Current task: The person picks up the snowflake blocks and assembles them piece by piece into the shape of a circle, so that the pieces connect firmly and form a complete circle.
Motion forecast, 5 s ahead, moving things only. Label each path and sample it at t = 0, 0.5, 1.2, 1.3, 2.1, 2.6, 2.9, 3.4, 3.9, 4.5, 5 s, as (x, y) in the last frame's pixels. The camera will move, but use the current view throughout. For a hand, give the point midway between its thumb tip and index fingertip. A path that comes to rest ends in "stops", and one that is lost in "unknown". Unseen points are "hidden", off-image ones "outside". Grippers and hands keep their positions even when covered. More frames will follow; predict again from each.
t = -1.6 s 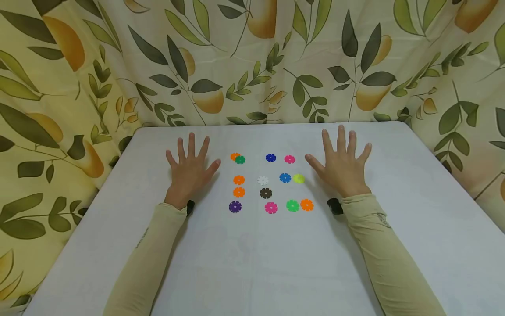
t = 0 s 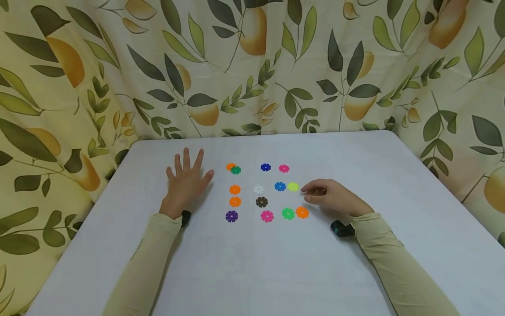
orange snowflake block: (302, 212) (301, 211) (307, 199) (309, 195) (314, 185) (316, 185) (316, 185) (315, 185) (309, 186) (295, 191) (287, 195)
purple snowflake block: (231, 216) (231, 216) (231, 216) (231, 216) (231, 216) (233, 214) (228, 212) (227, 197) (238, 192) (253, 193) (262, 198)
left hand: (216, 161) (215, 158) (234, 163) (236, 164) (253, 201) (240, 216) (237, 209) (235, 197) (246, 193) (261, 193) (270, 198)
right hand: (312, 196) (308, 209) (316, 195) (317, 193) (324, 182) (326, 181) (326, 181) (325, 181) (319, 182) (305, 188) (296, 191)

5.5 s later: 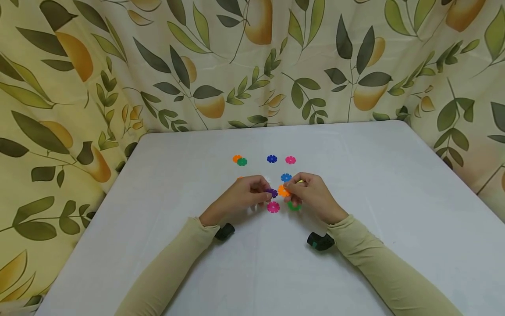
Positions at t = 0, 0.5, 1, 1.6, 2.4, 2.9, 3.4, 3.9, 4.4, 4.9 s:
orange snowflake block: (284, 190) (282, 192) (281, 194) (279, 193) (268, 183) (267, 181) (269, 182) (264, 177) stops
purple snowflake block: (272, 193) (272, 194) (272, 195) (271, 192) (261, 184) (259, 182) (261, 184) (255, 181) stops
light green snowflake block: (294, 205) (294, 205) (294, 205) (294, 205) (294, 205) (293, 204) (296, 189) (285, 176) (281, 174) (277, 176)
left hand: (280, 195) (281, 196) (280, 198) (279, 196) (271, 186) (270, 184) (272, 185) (266, 182) (270, 179) (270, 179)
right hand: (296, 186) (293, 188) (292, 189) (291, 187) (302, 192) (302, 203) (304, 189) (295, 177) (290, 174) (287, 178)

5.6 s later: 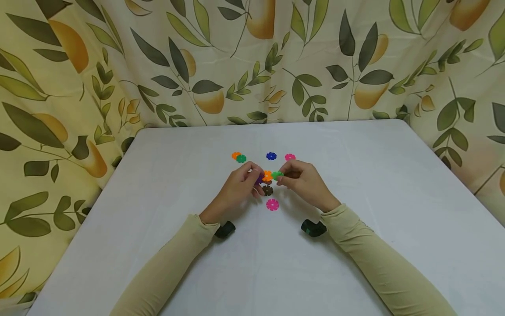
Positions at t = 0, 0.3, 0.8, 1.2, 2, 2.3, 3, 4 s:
purple snowflake block: (260, 179) (262, 189) (259, 190) (259, 191) (257, 190) (255, 188) (255, 187) (257, 190)
light green snowflake block: (277, 176) (275, 177) (274, 179) (274, 179) (273, 178) (270, 177) (264, 174) (264, 174)
pink snowflake block: (273, 205) (273, 205) (273, 205) (273, 205) (273, 205) (273, 205) (273, 205) (279, 196)
right hand: (286, 178) (286, 179) (285, 181) (285, 182) (282, 181) (283, 179) (281, 198) (286, 195)

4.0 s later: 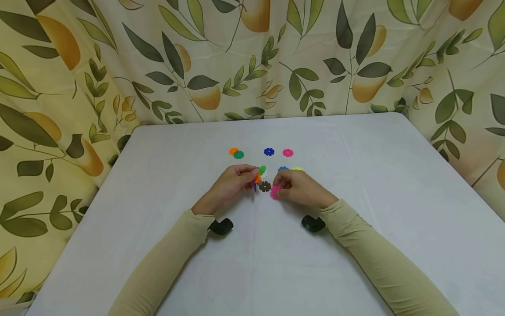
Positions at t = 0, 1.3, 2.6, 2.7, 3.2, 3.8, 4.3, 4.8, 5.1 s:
orange snowflake block: (257, 178) (264, 187) (253, 177) (248, 173) (226, 160) (228, 162) (233, 166) (239, 173) (241, 176)
purple snowflake block: (255, 187) (258, 194) (247, 184) (243, 180) (223, 167) (223, 169) (228, 174) (236, 180) (241, 184)
light green snowflake block: (261, 170) (268, 181) (257, 169) (252, 165) (230, 151) (232, 153) (238, 158) (243, 165) (246, 168)
pink snowflake block: (276, 192) (277, 177) (265, 165) (260, 160) (237, 146) (239, 149) (245, 157) (250, 161) (253, 163)
orange snowflake block: hidden hidden (238, 187) (238, 187) (238, 187) (239, 187) (249, 180) (262, 163) (264, 162)
left hand: (269, 173) (274, 181) (262, 170) (258, 166) (237, 152) (238, 153) (244, 159) (250, 165) (254, 166)
right hand: (284, 191) (286, 174) (282, 169) (279, 172) (253, 180) (248, 188) (259, 180) (271, 165) (272, 163)

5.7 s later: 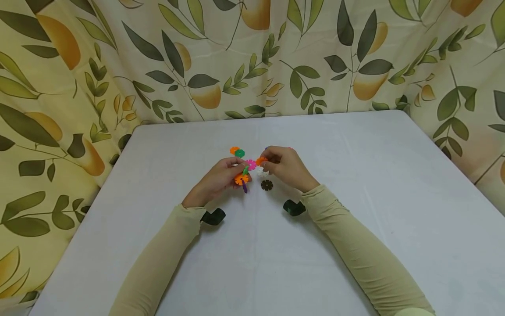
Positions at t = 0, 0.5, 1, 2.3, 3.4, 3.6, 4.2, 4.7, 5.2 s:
orange snowflake block: (242, 179) (241, 180) (241, 180) (242, 182) (244, 190) (244, 191) (245, 192) stops
purple snowflake block: (245, 188) (243, 188) (242, 188) (249, 189) (249, 200) (249, 200) (251, 202) stops
light green snowflake block: (245, 170) (245, 171) (245, 171) (243, 174) (247, 181) (247, 182) stops
pink snowflake block: (251, 165) (251, 166) (251, 166) (246, 166) (252, 175) (252, 176) stops
orange snowflake block: (260, 162) (258, 162) (259, 162) (251, 161) (258, 169) stops
brown snowflake block: (267, 185) (267, 185) (267, 185) (267, 185) (271, 163) (269, 165) (267, 164) (264, 165) (262, 167)
left hand: (257, 166) (258, 167) (258, 168) (254, 161) (264, 170) (265, 170) (268, 171) stops
right hand: (269, 164) (268, 165) (267, 166) (274, 186) (280, 162) (277, 164) (276, 163) (274, 165) (273, 167)

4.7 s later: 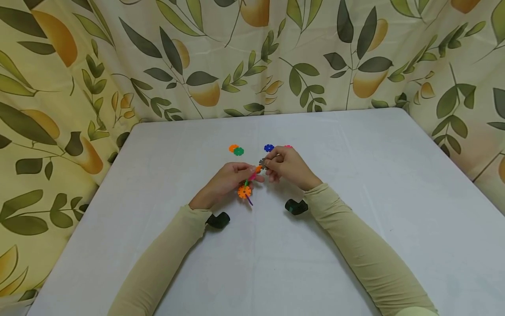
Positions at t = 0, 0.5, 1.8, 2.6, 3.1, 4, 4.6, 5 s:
orange snowflake block: (245, 192) (244, 194) (248, 195) (252, 202) (258, 204) (261, 206) stops
purple snowflake block: (249, 201) (249, 203) (254, 203) (260, 207) (268, 207) stops
light green snowflake block: (247, 183) (246, 184) (248, 185) (249, 192) (253, 195) (255, 199) stops
pink snowflake block: (252, 176) (250, 178) (249, 177) (249, 183) (250, 187) (251, 191) stops
orange snowflake block: (257, 169) (256, 170) (255, 169) (252, 175) (252, 177) stops
brown snowflake block: (264, 163) (262, 165) (262, 164) (257, 167) (256, 169) stops
yellow snowflake block: (298, 167) (298, 167) (298, 167) (298, 167) (297, 167) (297, 162) (283, 160) (274, 163)
right hand: (274, 164) (272, 165) (277, 159) (298, 155) (304, 164) (305, 163) (293, 161) (284, 165)

